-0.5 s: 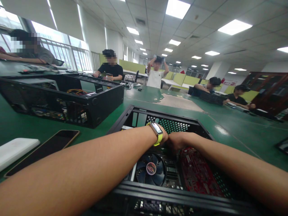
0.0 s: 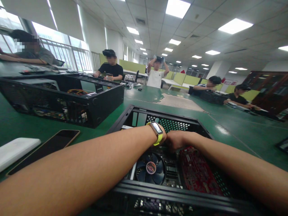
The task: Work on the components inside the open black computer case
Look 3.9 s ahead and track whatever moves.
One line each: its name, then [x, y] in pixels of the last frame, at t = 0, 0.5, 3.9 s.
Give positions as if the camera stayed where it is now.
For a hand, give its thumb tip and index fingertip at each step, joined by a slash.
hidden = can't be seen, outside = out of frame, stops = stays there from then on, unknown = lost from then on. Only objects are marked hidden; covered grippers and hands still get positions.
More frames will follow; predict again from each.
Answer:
right hand: [172, 154]/[169, 148] [171, 155]/[167, 148] [198, 101]/[196, 106]

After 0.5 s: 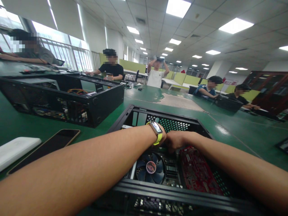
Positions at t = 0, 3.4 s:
left hand: [153, 149]/[156, 145] [169, 151]/[167, 150]
right hand: [171, 155]/[167, 148] [198, 101]/[196, 106]

